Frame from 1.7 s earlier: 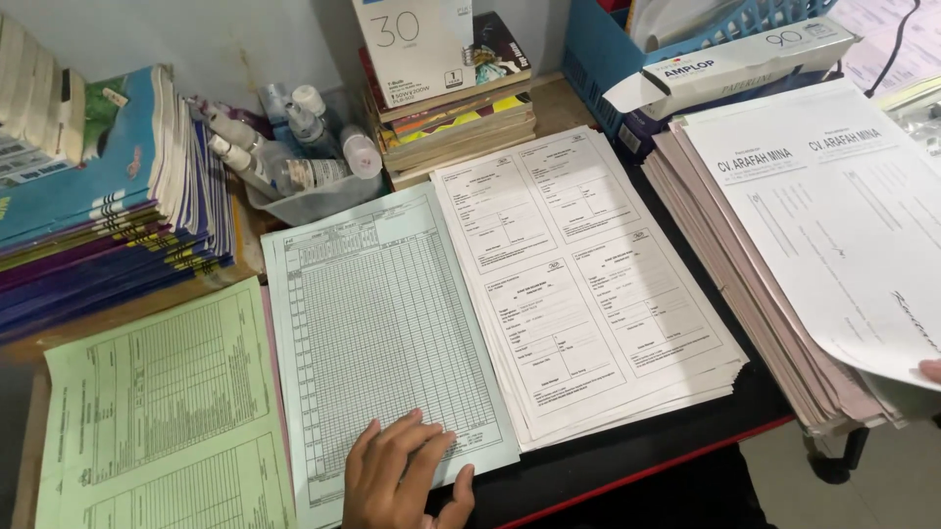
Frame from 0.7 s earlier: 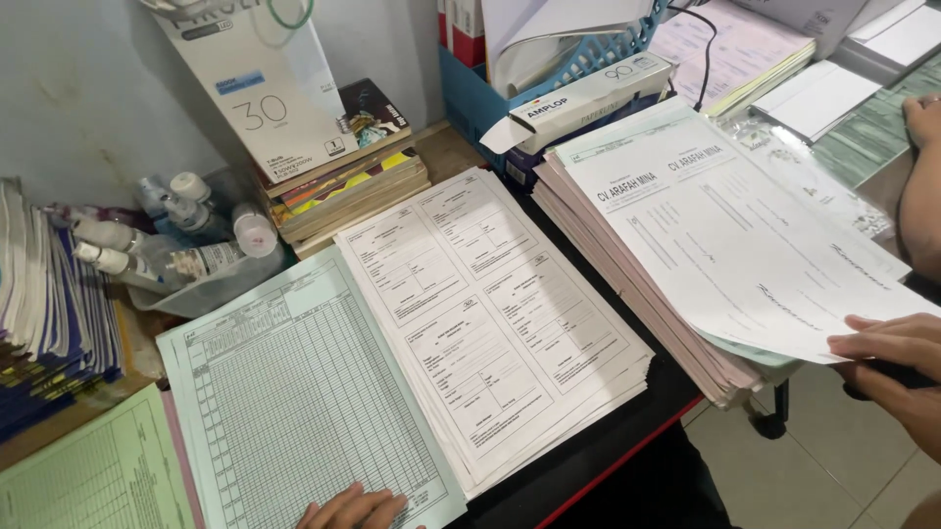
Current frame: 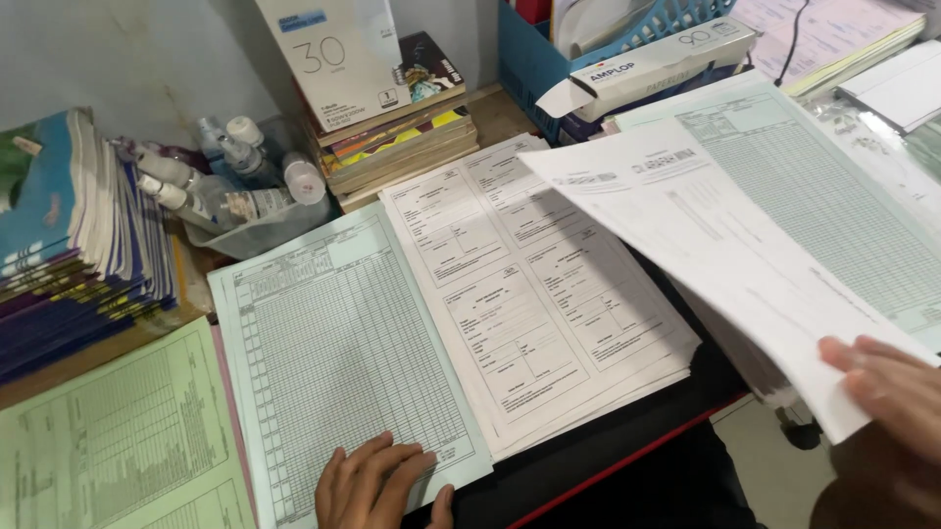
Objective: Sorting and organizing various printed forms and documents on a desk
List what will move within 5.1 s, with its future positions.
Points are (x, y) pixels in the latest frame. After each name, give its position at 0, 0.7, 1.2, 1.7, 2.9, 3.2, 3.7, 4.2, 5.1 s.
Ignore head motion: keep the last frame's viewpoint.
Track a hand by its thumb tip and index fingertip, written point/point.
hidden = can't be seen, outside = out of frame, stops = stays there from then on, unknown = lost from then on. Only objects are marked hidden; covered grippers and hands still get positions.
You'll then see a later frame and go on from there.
white CV. Arafah Mina receipt sheet: (688, 248) (537, 276) (536, 287) stops
light blue grid time sheet: (809, 198) (809, 198) (809, 198) (809, 198) (749, 258) (451, 351) (367, 393) (350, 374) (350, 374)
left hand: (447, 480)/(433, 458) (452, 486)/(436, 462) (459, 487)/(434, 451) (461, 485)/(434, 453) (470, 496)/(438, 464) outside/(413, 463) outside/(224, 498) outside/(341, 506) (430, 510)/(404, 484)

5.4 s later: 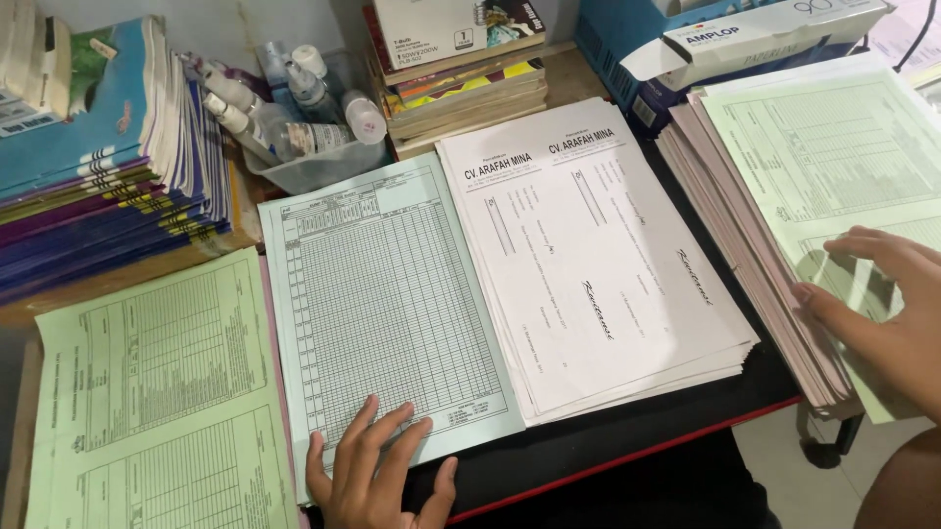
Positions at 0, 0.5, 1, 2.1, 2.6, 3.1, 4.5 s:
green printed form sheet: (838, 213) (838, 219) (839, 219) (449, 370) (181, 478) (147, 460) (128, 477)
left hand: (451, 453)/(432, 428) (454, 452)/(432, 426) (455, 455)/(432, 424) (404, 436)/(466, 445) outside outside outside/(179, 509)
right hand: (800, 292)/(837, 246) (795, 304)/(844, 299) (821, 295)/(845, 308) outside outside outside outside

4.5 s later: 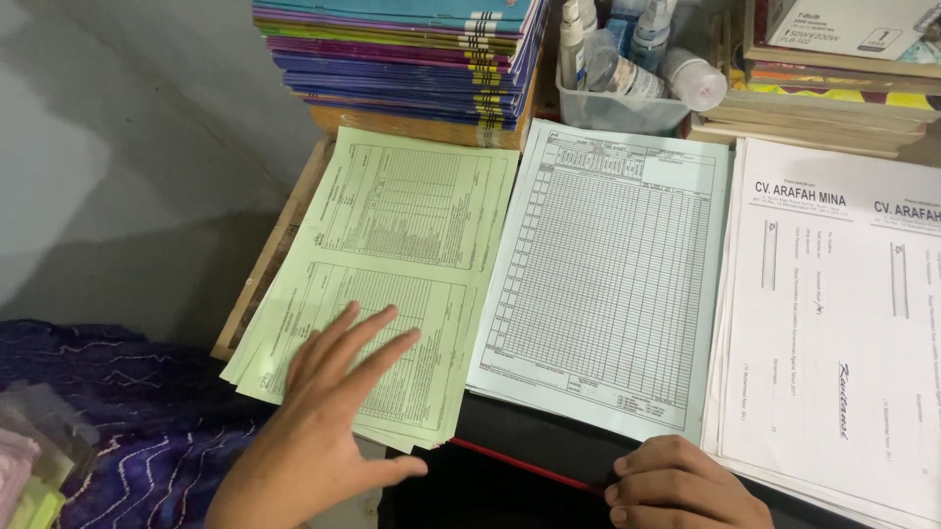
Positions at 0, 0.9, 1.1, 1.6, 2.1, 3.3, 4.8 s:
green printed form sheet: (379, 279) (384, 275) (385, 274) (405, 260) stops
left hand: (422, 457)/(403, 326) (541, 350)/(533, 267) (533, 328)/(495, 261) (412, 467)/(476, 317) (428, 471)/(407, 329) (429, 434)/(458, 417) (631, 457)/(632, 435)
right hand: (614, 521)/(609, 522) (634, 528)/(622, 524) (636, 516)/(609, 515) outside/(606, 527) outside/(633, 522) outside outside

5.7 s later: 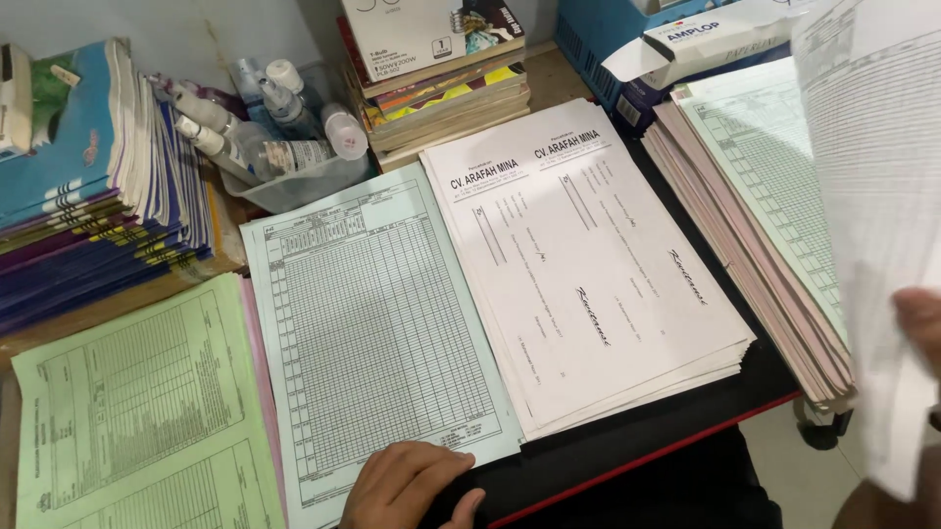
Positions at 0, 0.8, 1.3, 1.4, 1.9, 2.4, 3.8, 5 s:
white checklist form sheet: (890, 235) (545, 325) (531, 284) (557, 288) (579, 283) (580, 277) (577, 260) (577, 260)
light blue grid time sheet: (772, 184) (772, 184) (772, 184) (772, 184) (772, 184) (772, 184) (826, 190) (855, 166)
right hand: (870, 295)/(898, 293) (649, 501)/(585, 398) (673, 374)/(655, 359) (663, 375)/(652, 361) (607, 413)/(577, 393) (593, 428)/(578, 415) (793, 299)/(827, 251) (858, 270)/(870, 243)

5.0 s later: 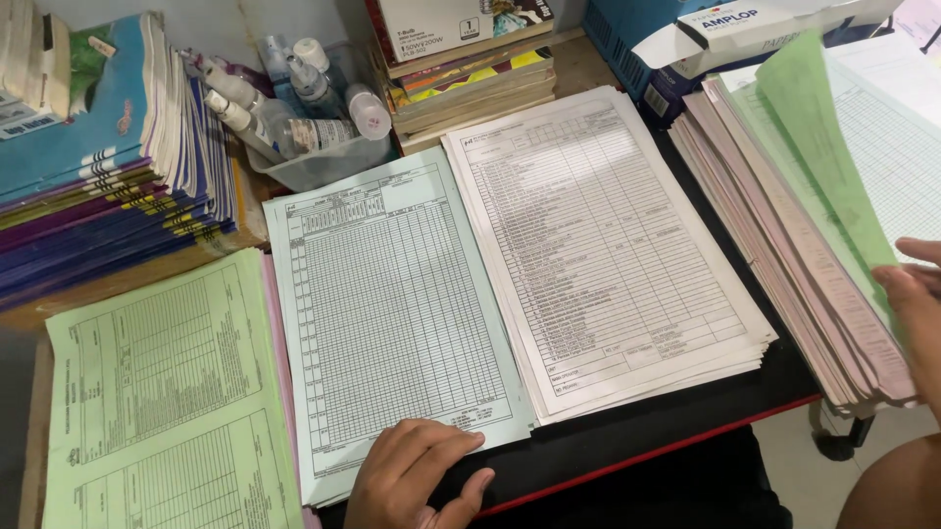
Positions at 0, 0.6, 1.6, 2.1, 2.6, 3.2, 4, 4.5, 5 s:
light blue grid time sheet: (890, 162) (870, 205) (460, 375) (405, 379) (378, 428) (440, 415) (352, 401) (368, 409) (399, 346)
green printed form sheet: (826, 162) (783, 168) (357, 258) (420, 194) outside (113, 500) (141, 459) (154, 457) (142, 456)
left hand: (490, 471)/(478, 442) (488, 467)/(477, 445) (501, 481)/(447, 411) (388, 497)/(356, 451) outside (5, 483)/outside outside/(27, 464) outside/(106, 516) outside/(55, 526)
right hand: (886, 271)/(900, 244) (870, 263)/(884, 260) (497, 494)/(515, 479) (561, 424)/(559, 337) (517, 443)/(516, 407) (524, 384)/(535, 316) (503, 512)/(477, 492) (515, 524)/(468, 502) (521, 495)/(521, 439)

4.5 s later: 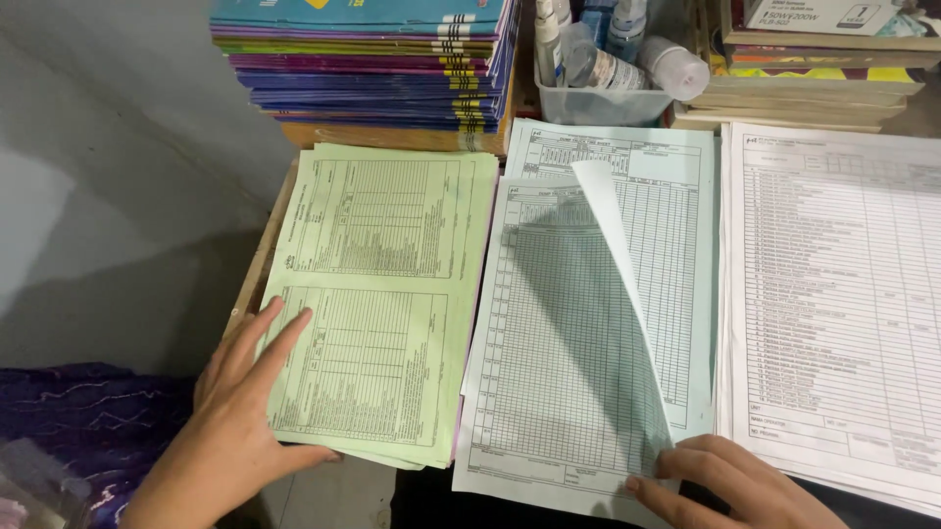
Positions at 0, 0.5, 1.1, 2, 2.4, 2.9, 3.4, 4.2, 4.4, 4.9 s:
light blue grid time sheet: (559, 345) (603, 303) (590, 307) (625, 293) (622, 281) (611, 271) stops
green printed form sheet: (375, 291) (372, 285) (419, 272) stops
left hand: (337, 468)/(312, 316) (317, 451)/(283, 304) (332, 421)/(353, 368) (651, 460)/(637, 420) (596, 406)/(624, 394) (609, 433)/(627, 388) (620, 434)/(622, 380) (646, 449)/(647, 408) (647, 451)/(649, 411) (651, 456)/(651, 417)
right hand: (654, 522)/(619, 477) (666, 500)/(690, 451) (654, 456)/(670, 428) (688, 465)/(706, 465) (685, 443)/(692, 440) (666, 465)/(674, 438) outside outside outside outside

